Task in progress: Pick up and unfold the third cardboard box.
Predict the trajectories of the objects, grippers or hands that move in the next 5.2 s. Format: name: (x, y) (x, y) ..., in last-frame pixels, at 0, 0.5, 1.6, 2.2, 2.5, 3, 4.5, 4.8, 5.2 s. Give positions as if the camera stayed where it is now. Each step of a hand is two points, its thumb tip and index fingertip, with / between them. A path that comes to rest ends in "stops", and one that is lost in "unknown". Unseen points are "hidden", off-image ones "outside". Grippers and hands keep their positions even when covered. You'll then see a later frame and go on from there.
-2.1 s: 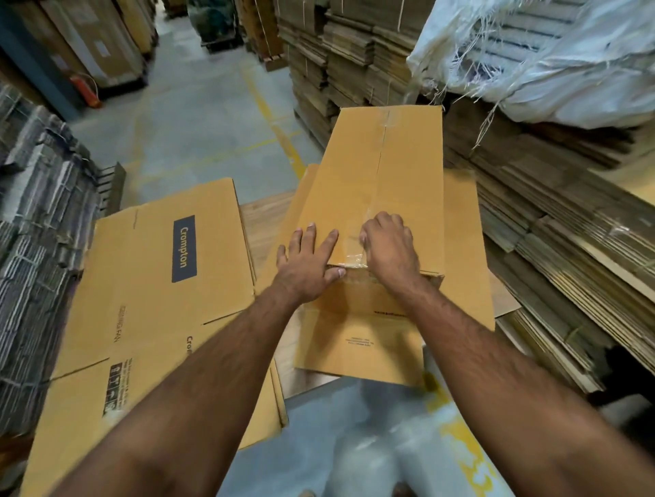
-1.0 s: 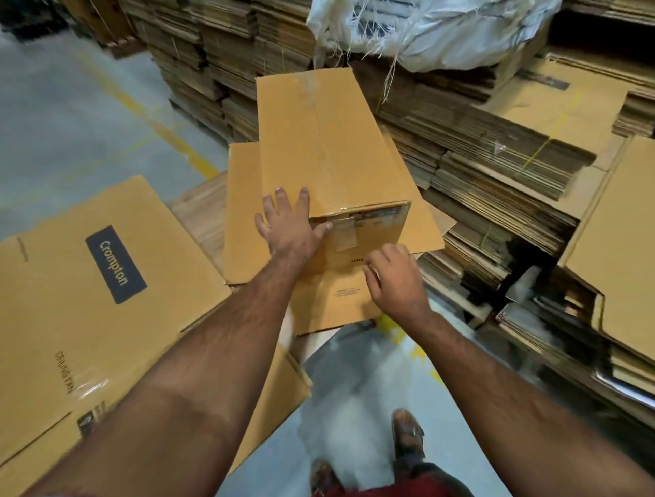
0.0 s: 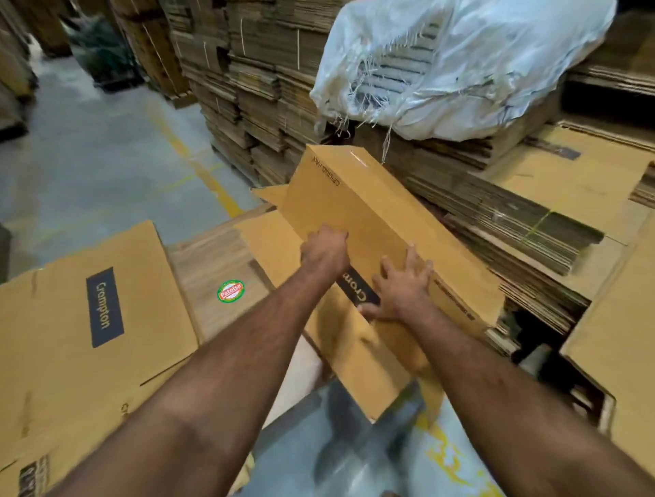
brown Crompton ceiling fan cardboard box: (374, 261) (354, 275) (352, 275) (357, 273) (361, 261) (363, 253) (320, 251) (334, 257) (338, 255)
left hand: (345, 250)/(343, 238) (357, 276)/(354, 254) (366, 224)/(340, 227) (363, 228)/(349, 203) (381, 248)/(373, 229) (385, 252)/(361, 228) (339, 251)/(338, 242) (293, 233)/(290, 230) (273, 230)/(233, 221)
right hand: (357, 304)/(371, 275) (394, 271)/(409, 249) (368, 259)/(375, 239) (447, 319)/(454, 332) (452, 309)/(456, 317) (451, 288)/(460, 289) (340, 266)/(348, 233) (399, 262)/(389, 240) (375, 242)/(405, 229)

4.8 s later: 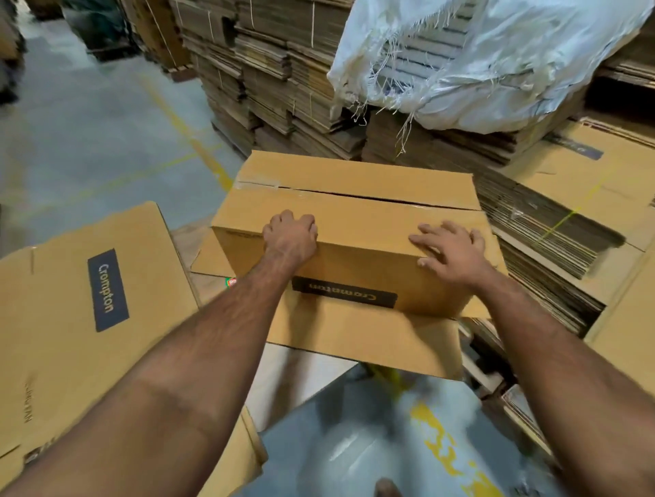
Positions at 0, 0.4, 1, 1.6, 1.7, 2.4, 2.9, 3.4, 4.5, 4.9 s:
brown Crompton ceiling fan cardboard box: (353, 251) (357, 248) (346, 251) (332, 278) (328, 282) (360, 267) (363, 268) (358, 271) (348, 277) (351, 277)
left hand: (312, 224)/(308, 220) (290, 220)/(247, 208) (268, 285)/(253, 256) (280, 298)/(288, 233) (279, 300)/(281, 242) (317, 306)/(295, 262) (316, 307)/(298, 265) (317, 306)/(298, 265) (334, 313)/(296, 264) (336, 319)/(296, 263)
right hand: (422, 259)/(412, 235) (397, 237)/(428, 224) (269, 303)/(305, 243) (336, 341)/(328, 278) (340, 343)/(329, 281) (357, 264)/(363, 248) (361, 251)/(359, 255) (351, 296)/(347, 297) (341, 410)/(330, 400) (352, 452)/(347, 414)

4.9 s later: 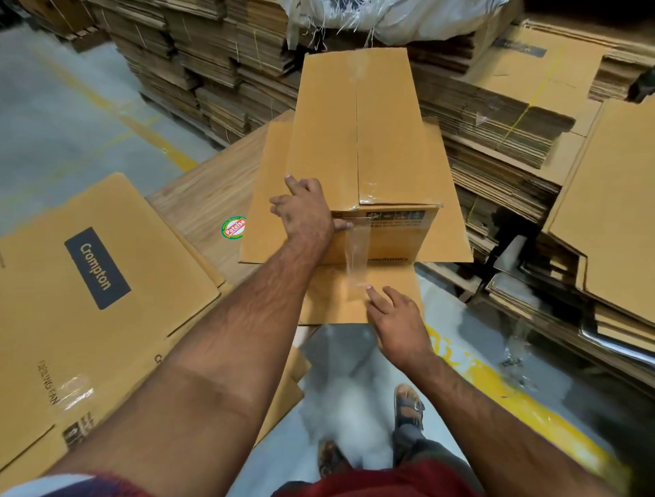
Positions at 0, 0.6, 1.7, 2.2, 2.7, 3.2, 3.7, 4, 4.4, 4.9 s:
brown Crompton ceiling fan cardboard box: (358, 184) (361, 179) (381, 175) (355, 148) (313, 185) (305, 211) (302, 203) (305, 205) (316, 194) (313, 157)
left hand: (351, 226)/(301, 184) (342, 233)/(300, 183) (338, 144)/(321, 148) (257, 80)/(253, 90) (184, 128)/(190, 125) (187, 191)/(196, 182) (230, 214)/(250, 191) (222, 212)/(240, 198) (259, 177)/(249, 163) (316, 93)/(313, 46)
right hand: (385, 340)/(374, 311) (353, 201)/(352, 186) (465, 126)/(457, 89) (452, 87)/(431, 62) (427, 76)/(409, 66) (365, 158)/(353, 137) (296, 215)/(270, 193) (255, 182)/(255, 171) (223, 140)/(273, 188) (350, 76)/(378, 78)

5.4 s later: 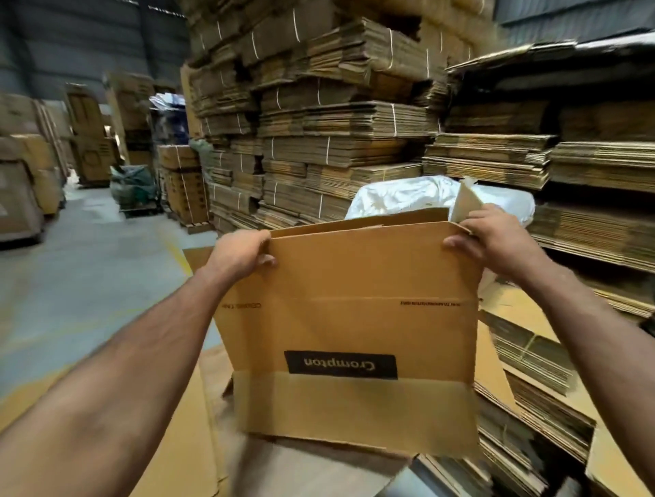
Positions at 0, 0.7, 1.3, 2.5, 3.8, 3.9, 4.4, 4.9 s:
brown Crompton ceiling fan cardboard box: (348, 328) (346, 362) (345, 380) (341, 379) (356, 341) (352, 345) (347, 329) (356, 341)
left hand: (276, 262)/(264, 251) (331, 297)/(328, 299) (326, 378)/(324, 373) (282, 368)/(260, 344) (284, 271)/(260, 263) (289, 272)/(263, 264) (300, 273)/(277, 262) (215, 288)/(131, 251)
right hand: (446, 243)/(461, 247) (341, 308)/(337, 300) (364, 367)/(374, 357) (374, 354)/(378, 351) (398, 263)/(420, 245) (403, 264)/(419, 239) (359, 268)/(367, 248) (349, 245)/(366, 248)

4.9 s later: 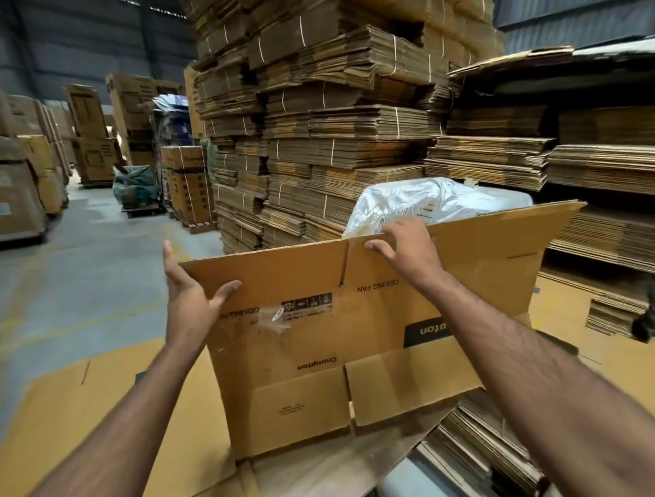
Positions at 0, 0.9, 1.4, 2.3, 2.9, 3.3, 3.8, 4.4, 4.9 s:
brown Crompton ceiling fan cardboard box: (368, 328) (332, 374) (279, 329) (336, 468) outside outside outside outside outside
left hand: (241, 279)/(166, 245) (229, 312)/(217, 319) (179, 257)/(177, 258) outside outside outside outside outside outside
right hand: (362, 241)/(377, 244) (367, 302)/(375, 266) (309, 370)/(310, 336) (453, 472)/(419, 452) outside outside outside outside outside

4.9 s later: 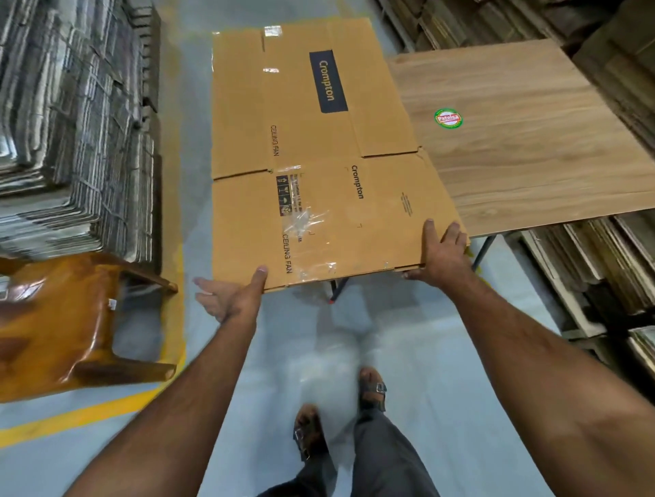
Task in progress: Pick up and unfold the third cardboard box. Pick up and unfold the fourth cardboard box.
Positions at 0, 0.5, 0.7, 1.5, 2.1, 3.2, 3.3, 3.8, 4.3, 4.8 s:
brown Crompton ceiling fan cardboard box: (319, 156) (325, 159) (329, 155) (328, 152) (329, 167) hidden hidden hidden hidden hidden
left hand: (263, 266)/(209, 286) (274, 296)/(227, 266) (280, 290)/(224, 252) (278, 286)/(223, 239) (451, 318)/(443, 266) outside outside outside outside outside
right hand: (402, 275)/(433, 220) (410, 274)/(448, 207) (416, 265)/(449, 222) (402, 273)/(434, 212) (493, 358)/(509, 340) outside outside outside outside outside

